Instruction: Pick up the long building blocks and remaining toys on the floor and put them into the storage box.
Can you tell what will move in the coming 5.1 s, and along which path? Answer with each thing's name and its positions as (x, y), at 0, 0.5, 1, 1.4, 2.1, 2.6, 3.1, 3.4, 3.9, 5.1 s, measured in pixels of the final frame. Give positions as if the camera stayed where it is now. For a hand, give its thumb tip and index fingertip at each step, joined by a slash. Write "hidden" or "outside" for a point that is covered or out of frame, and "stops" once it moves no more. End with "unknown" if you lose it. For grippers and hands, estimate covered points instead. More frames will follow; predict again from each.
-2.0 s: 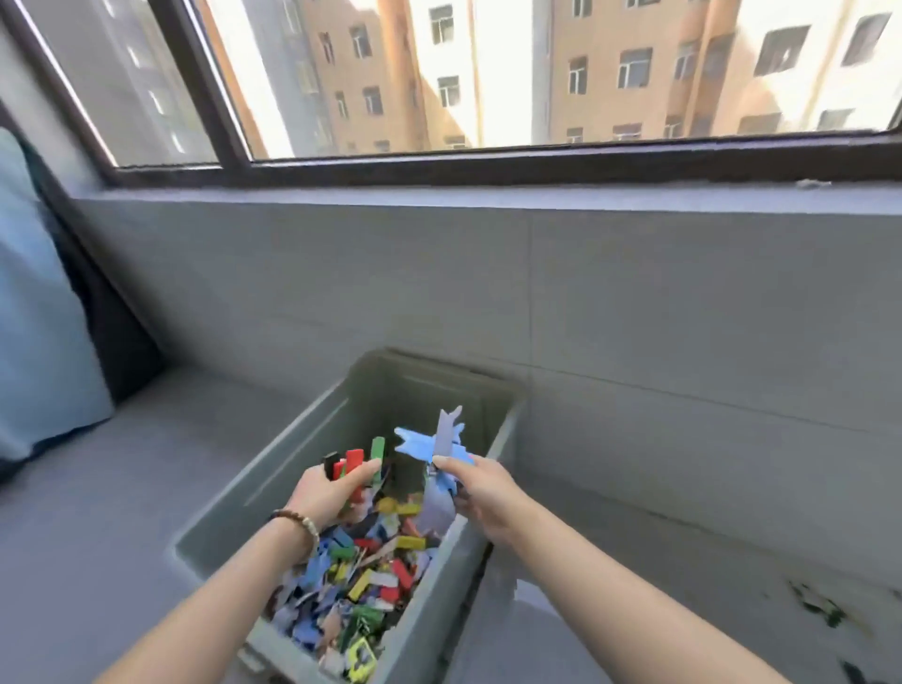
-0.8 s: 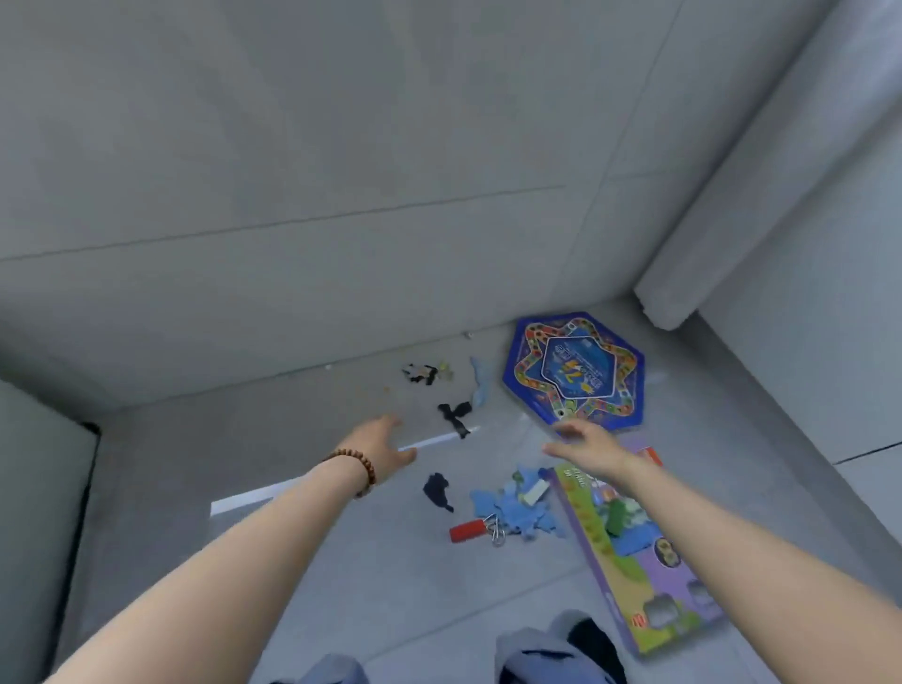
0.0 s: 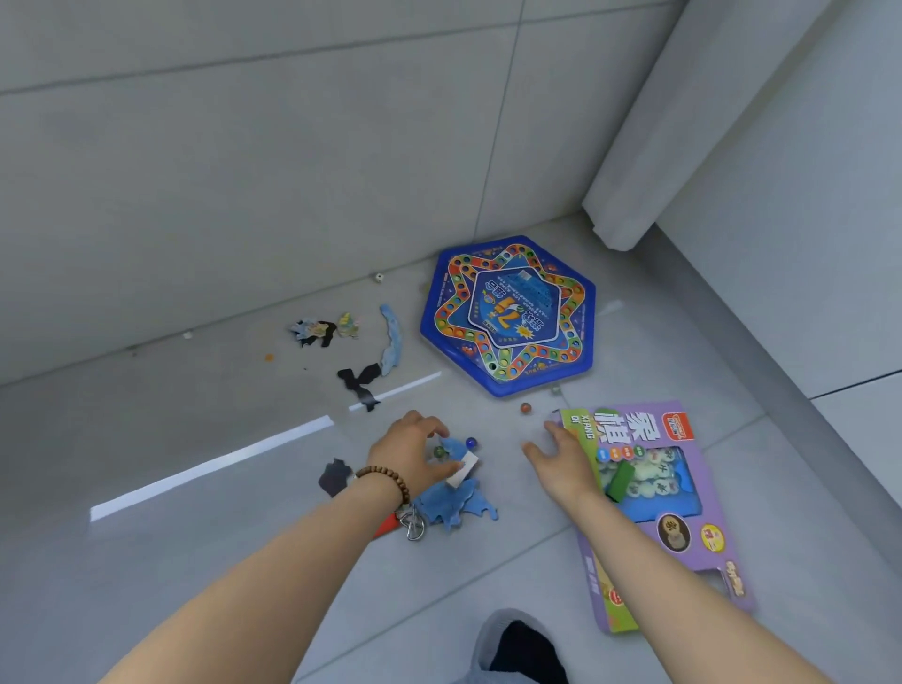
cluster of blue puzzle pieces: (454, 498) (454, 498) (454, 498) (454, 498) (454, 498) (454, 498) (454, 498) (454, 498) (429, 512) (430, 473)
white long block: (462, 470) (462, 470) (462, 470) (462, 470) (462, 470) (463, 465) (501, 450) (519, 503) hidden (477, 527)
red marble: (526, 408) hidden hidden hidden (422, 439) hidden hidden hidden hidden hidden
blue marble: (472, 443) (472, 443) (472, 443) (472, 443) (414, 445) hidden hidden hidden hidden hidden
left hand: (463, 457)/(449, 430) (478, 426)/(462, 403) (445, 405)/(458, 410) (407, 406)/(420, 420) (414, 412)/(434, 423) (419, 434)/(425, 436) (435, 448)/(430, 447) (416, 422)/(410, 441) (389, 492)/(387, 491) (324, 457)/(342, 467)
right hand: (524, 441)/(544, 421) (519, 403)/(547, 379) (510, 405)/(513, 402) (490, 414)/(492, 407) (441, 422)/(443, 415) (446, 475)/(464, 447) (504, 425)/(495, 434) (479, 457)/(489, 462) (442, 507)/(468, 485) (415, 472)/(423, 471)

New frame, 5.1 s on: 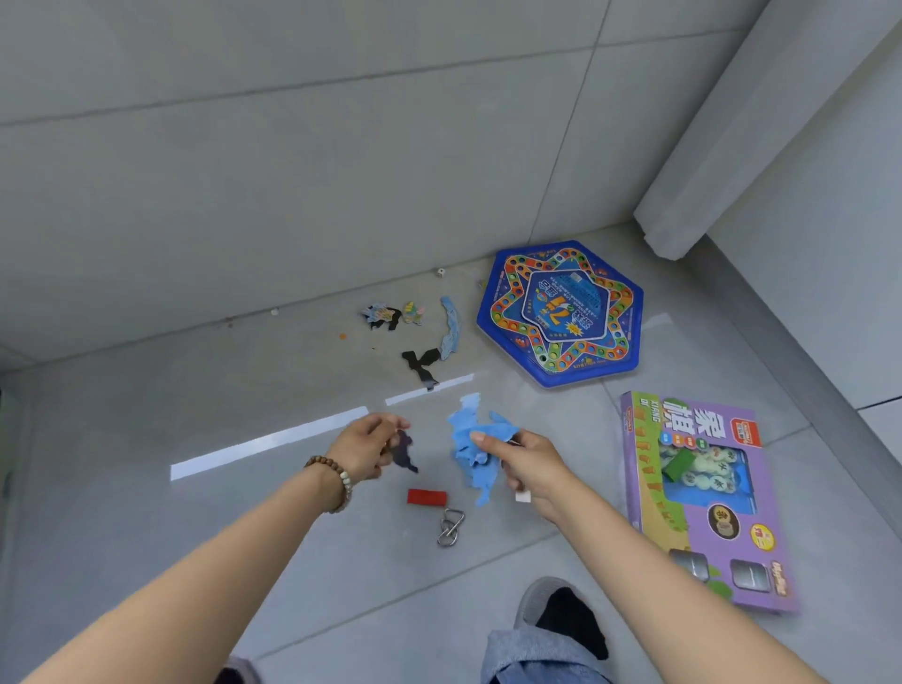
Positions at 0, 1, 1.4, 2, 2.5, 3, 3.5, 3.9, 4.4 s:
cluster of blue puzzle pieces: (481, 444) outside outside hidden hidden hidden hidden hidden hidden
white long block: (523, 495) outside hidden hidden hidden hidden hidden hidden hidden
red long block: (427, 498) (427, 498) (427, 498) (427, 498) (427, 498) (427, 498) (427, 498) (427, 494) (386, 487)
small black puzzle piece: (403, 451) (398, 447) (396, 446) (396, 446) (395, 448) (416, 446) (380, 476) (384, 477) (396, 495)
small blue puzzle piece: (503, 429) (503, 429) (503, 429) (503, 429) (502, 434) (404, 434) (382, 461) (370, 469) (386, 468)
small blue oblong puzzle piece: hidden hidden (465, 456) (465, 456) (465, 456) (465, 456) (458, 449) (368, 451) (387, 458)
left hand: (392, 418)/(408, 428) outside outside (385, 440)/(362, 413) (409, 456)/(389, 430) (400, 411)/(418, 416) (385, 434)/(400, 432) (377, 444)/(384, 437) (390, 448)/(405, 454)
right hand: (473, 436)/(479, 437) outside outside/(19, 264) (487, 441)/(503, 413) (497, 447)/(507, 428) (451, 420)/(457, 410) (458, 459)/(468, 438) (428, 501)/(432, 477) (396, 478)/(412, 465)

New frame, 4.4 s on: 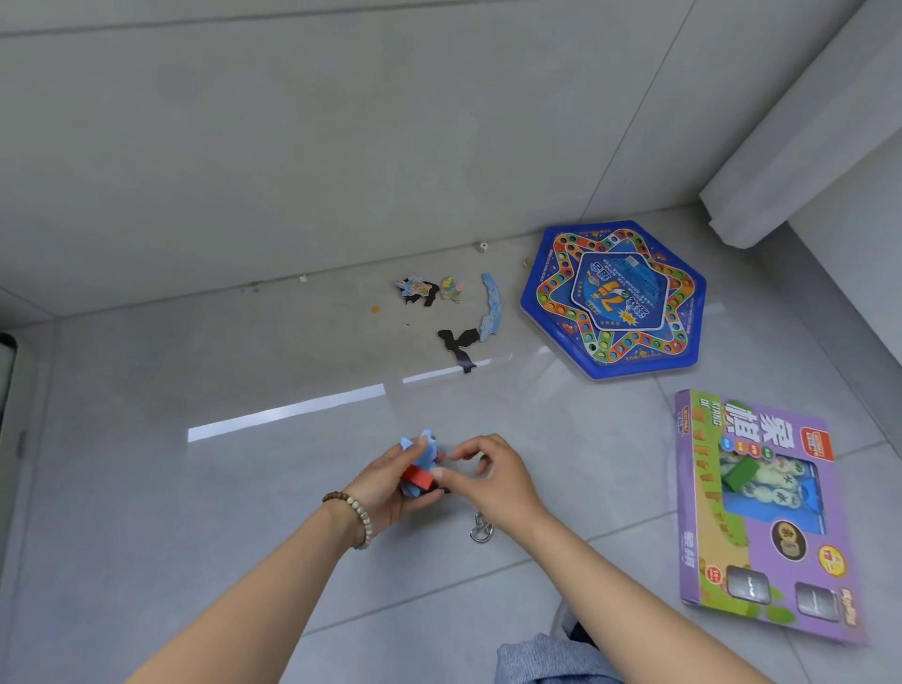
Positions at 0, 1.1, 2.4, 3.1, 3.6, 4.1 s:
red long block: (419, 478) (427, 438) (396, 354) (377, 355) (375, 342) (383, 342)
metal ring puzzle: (482, 529) (405, 423) (370, 339) (350, 339) (355, 312) (363, 313)
small black puzzle piece: (430, 488) hidden (407, 354) (393, 354) hidden hidden
small blue puzzle piece: (420, 458) (426, 419) (390, 332) (370, 332) (373, 309) (388, 319)
small blue oblong puzzle piece: (421, 447) (426, 407) (388, 321) (368, 321) (371, 301) (386, 309)
black branched puzzle piece: (459, 347) (459, 347) (481, 305) (474, 298) (413, 284) (412, 299)
long light-blue puzzle piece: (492, 305) (492, 305) (469, 286) (461, 283) (394, 281) (409, 308)
multicolored and black puzzle pieces: (426, 290) (426, 290) (426, 290) (426, 290) (417, 305) (420, 327)
left hand: (427, 437)/(441, 445) (407, 389)/(444, 401) (396, 312)/(402, 316) (375, 310)/(383, 317) (385, 295)/(382, 290) (394, 298)/(398, 298)
right hand: (433, 471)/(451, 459) (435, 404)/(442, 393) (475, 317)/(489, 317) (474, 318)/(480, 316) (426, 291)/(460, 288) (421, 302)/(435, 309)

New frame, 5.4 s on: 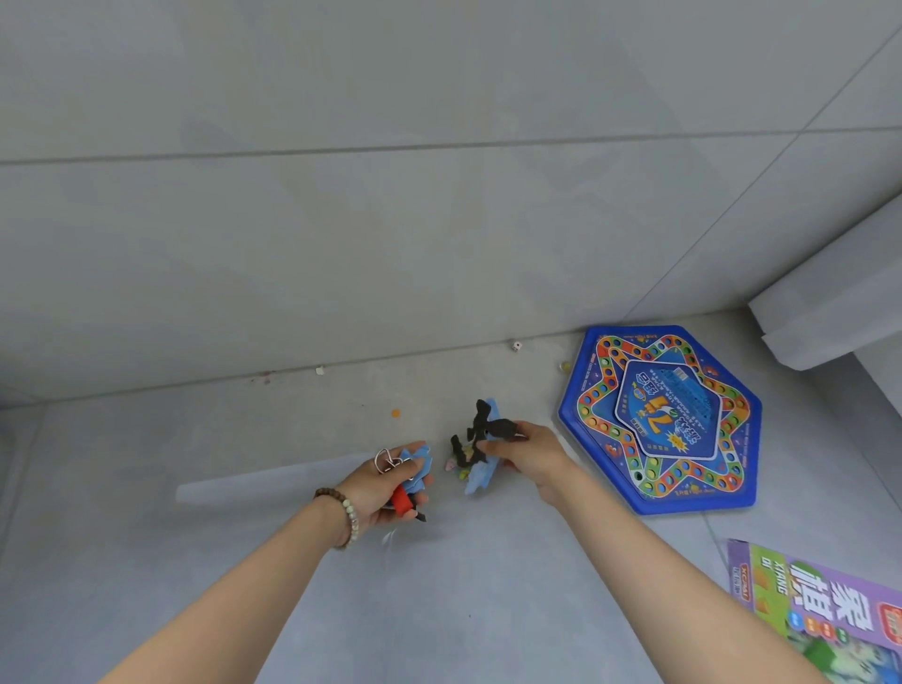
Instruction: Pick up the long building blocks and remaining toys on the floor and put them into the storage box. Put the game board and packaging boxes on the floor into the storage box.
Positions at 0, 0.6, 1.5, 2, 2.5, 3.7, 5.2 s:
black branched puzzle piece: (493, 426) (462, 446) hidden hidden hidden hidden hidden
long light-blue puzzle piece: (485, 451) (465, 467) outside hidden hidden hidden hidden
multicolored and black puzzle pieces: (465, 457) (445, 469) outside hidden hidden hidden hidden
small white die: (516, 344) (516, 344) (516, 344) (516, 344) (516, 344) (520, 393) hidden
yellowish glass marble: (565, 367) (565, 367) hidden hidden hidden (622, 403) hidden
right hand: (480, 448)/(488, 434) (447, 468)/(468, 446) unknown

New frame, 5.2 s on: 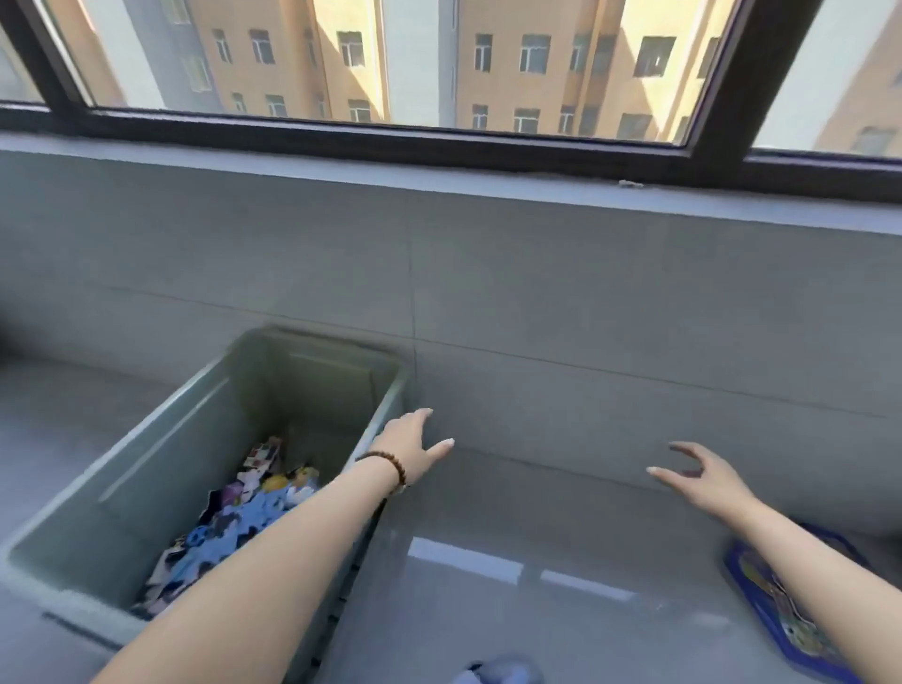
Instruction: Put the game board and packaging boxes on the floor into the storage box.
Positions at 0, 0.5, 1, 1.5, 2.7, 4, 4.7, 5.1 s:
blue hexagonal game board: (796, 599) (796, 599) (809, 613) (797, 602) (267, 447) hidden hidden hidden
left hand: (453, 437)/(430, 406) (752, 524)/(705, 489) (789, 575)/(727, 552) (768, 568)/(745, 566) (189, 452)/(190, 472) (757, 470)/(730, 422) outside outside
right hand: (645, 472)/(663, 450) outside outside outside (300, 434)/(332, 425) outside outside outside

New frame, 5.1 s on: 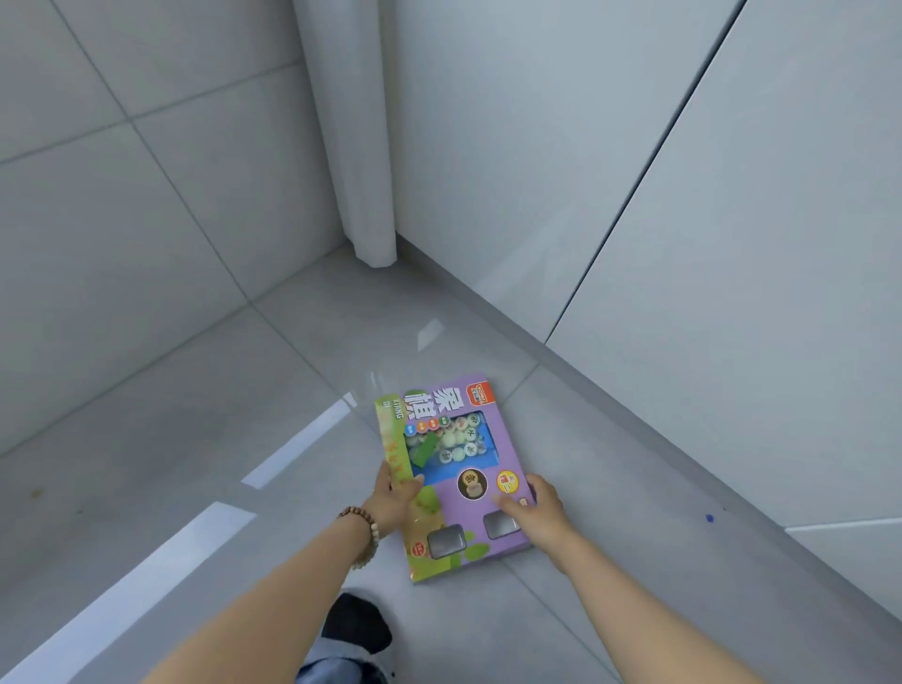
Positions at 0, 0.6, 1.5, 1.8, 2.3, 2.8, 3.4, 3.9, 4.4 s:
purple chess packaging box: (454, 477) (266, 373) hidden hidden hidden hidden hidden hidden hidden
left hand: (428, 473)/(399, 460) (204, 383)/(204, 401) unknown
right hand: (491, 499)/(508, 491) (321, 384)/(362, 354) unknown

